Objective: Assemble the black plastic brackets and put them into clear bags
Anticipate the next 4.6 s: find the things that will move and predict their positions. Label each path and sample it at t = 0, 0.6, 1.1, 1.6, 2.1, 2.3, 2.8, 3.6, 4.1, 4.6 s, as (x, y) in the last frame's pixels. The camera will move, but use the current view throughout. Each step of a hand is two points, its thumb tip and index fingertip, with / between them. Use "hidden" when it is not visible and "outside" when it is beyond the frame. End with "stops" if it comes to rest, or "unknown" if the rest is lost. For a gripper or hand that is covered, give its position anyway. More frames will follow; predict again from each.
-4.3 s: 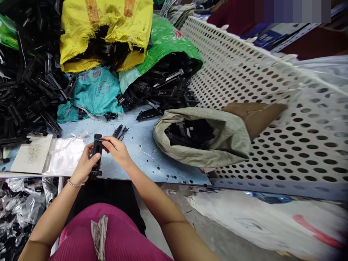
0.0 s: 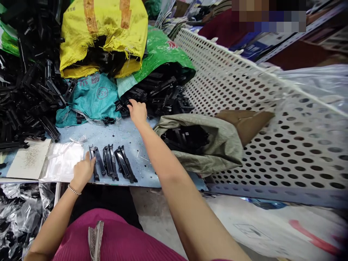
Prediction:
black plastic bracket: (94, 163) hidden hidden (106, 156) stops
black plastic bracket: (126, 107) (100, 153) (91, 154) (84, 163) (102, 155) stops
black plastic bracket: hidden hidden hidden (119, 107) (122, 133) (102, 152) (88, 155) (91, 159) (95, 155) (74, 146)
left hand: (93, 158)/(87, 152) (104, 145)/(104, 144) (94, 142)/(95, 140) (84, 153)/(78, 146) (99, 151)/(96, 138) (106, 150)/(106, 143) (90, 147)/(88, 140) (86, 154)/(86, 147) (73, 164)/(72, 166) (68, 162)/(64, 163)
right hand: (129, 102)/(128, 101) (111, 145)/(109, 144) (96, 165)/(97, 167) (117, 113)/(116, 109) (125, 132)/(115, 132) (110, 150)/(108, 152) (96, 166)/(99, 165) (108, 169)/(107, 156) (97, 167)/(95, 164) (78, 151)/(76, 153)

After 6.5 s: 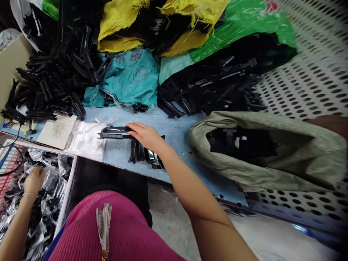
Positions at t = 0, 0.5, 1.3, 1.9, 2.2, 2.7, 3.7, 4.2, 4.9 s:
black plastic bracket: (141, 152) (141, 152) (141, 152) (141, 152) (141, 152) (141, 152) (141, 152) (139, 142) (121, 130)
black plastic bracket: (133, 151) (133, 151) (133, 151) (133, 151) (133, 151) (133, 151) (133, 151) (132, 145) (111, 130)
black plastic bracket: (117, 130) (119, 127) (112, 126) (103, 144) (106, 145) (109, 147) (54, 187) hidden hidden
black plastic bracket: (114, 136) (114, 129) (107, 127) (96, 147) (99, 149) (100, 150) (51, 192) hidden hidden
clear plastic bag: hidden (91, 140) (92, 141) (93, 135) (88, 137) (95, 143) (57, 188) hidden hidden
left hand: (47, 172)/(47, 175) (95, 138)/(94, 140) (87, 139)/(91, 138) (85, 143)/(89, 129) (79, 145)/(81, 130) (93, 162)/(104, 152) (46, 184)/(46, 185) unknown
right hand: (129, 132)/(123, 128) (118, 138)/(114, 137) (108, 137)/(107, 138) (102, 153)/(97, 155) (105, 156)/(101, 158) (105, 155)/(103, 160) (115, 156)/(109, 153) (137, 151)/(142, 148) (113, 139)/(111, 138)

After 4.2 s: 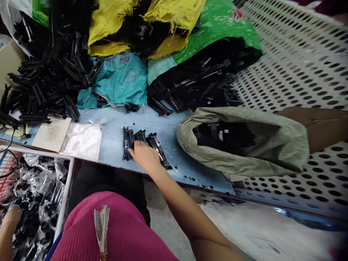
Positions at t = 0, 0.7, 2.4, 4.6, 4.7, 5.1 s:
black plastic bracket: (162, 151) (162, 151) (162, 151) (147, 142) (135, 139) (135, 146)
black plastic bracket: (155, 149) (155, 149) hidden (139, 146) (137, 147) (130, 147)
black plastic bracket: (144, 136) (144, 136) (123, 150) hidden hidden hidden
black plastic bracket: (139, 137) (139, 137) (120, 148) hidden hidden hidden
black plastic bracket: (132, 140) (112, 129) hidden hidden hidden hidden
black plastic bracket: (126, 144) (105, 130) hidden hidden hidden hidden
clear plastic bag: hidden (87, 141) (45, 184) hidden hidden hidden
right hand: (131, 149)/(136, 146) (107, 139)/(105, 138) (131, 143)/(124, 142) (143, 147)/(138, 142) (138, 149)/(130, 147) (139, 151)/(138, 147)

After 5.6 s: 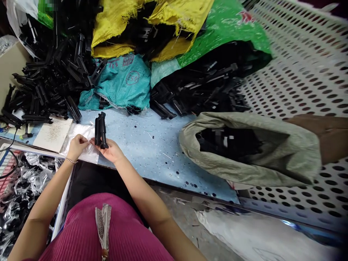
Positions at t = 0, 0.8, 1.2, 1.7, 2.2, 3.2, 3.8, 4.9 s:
black plastic bracket: (103, 130) (105, 146) (91, 145) hidden hidden hidden hidden hidden
black plastic bracket: (98, 131) (100, 149) (88, 148) hidden hidden hidden hidden hidden
black plastic bracket: hidden hidden hidden hidden (164, 106) (120, 144) (125, 152) (147, 150)
black plastic bracket: hidden hidden hidden hidden hidden hidden (159, 92) (145, 149)
left hand: (89, 142)/(86, 143) (84, 156)/(88, 141) (91, 170)/(105, 158) unknown
right hand: (100, 137)/(97, 138) (102, 151)/(97, 158) (96, 159)/(94, 157) (110, 160)/(107, 158) (163, 112)/(165, 106) (131, 133)/(127, 138) (156, 96)/(163, 94) (119, 144)/(121, 150)

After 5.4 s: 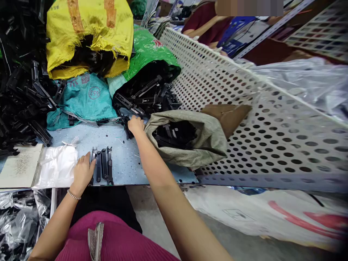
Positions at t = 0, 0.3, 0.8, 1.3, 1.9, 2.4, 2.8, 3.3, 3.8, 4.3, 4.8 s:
black plastic bracket: (110, 165) (110, 165) (110, 165) (110, 165) (110, 165) (110, 165) (110, 165) (110, 165) (110, 165) (110, 165) (125, 151)
black plastic bracket: (104, 164) (104, 164) (104, 164) (104, 164) (104, 164) (104, 164) (104, 164) (104, 164) (104, 164) (104, 164) (118, 157)
black plastic bracket: (98, 166) (98, 166) (98, 168) (98, 171) (109, 164) stops
black plastic bracket: (128, 128) (127, 133) (98, 162) (97, 166) (96, 170) (96, 170) stops
black plastic bracket: hidden hidden hidden hidden (120, 138) (97, 159) (82, 159) (87, 164) stops
black plastic bracket: hidden hidden hidden hidden hidden hidden hidden (128, 111) (90, 166) (76, 165) (85, 160)
left hand: (95, 160)/(91, 152) (95, 160)/(95, 152) (100, 156)/(96, 144) unknown
right hand: (128, 118)/(131, 115) (127, 134)/(126, 134) (103, 150)/(104, 149) (99, 150)/(100, 154) (123, 150)/(120, 149) (106, 138)/(105, 148) (91, 169)/(93, 170) (126, 113)/(128, 115) (102, 162)/(103, 165) (87, 179)/(92, 183) (121, 161)/(122, 151)

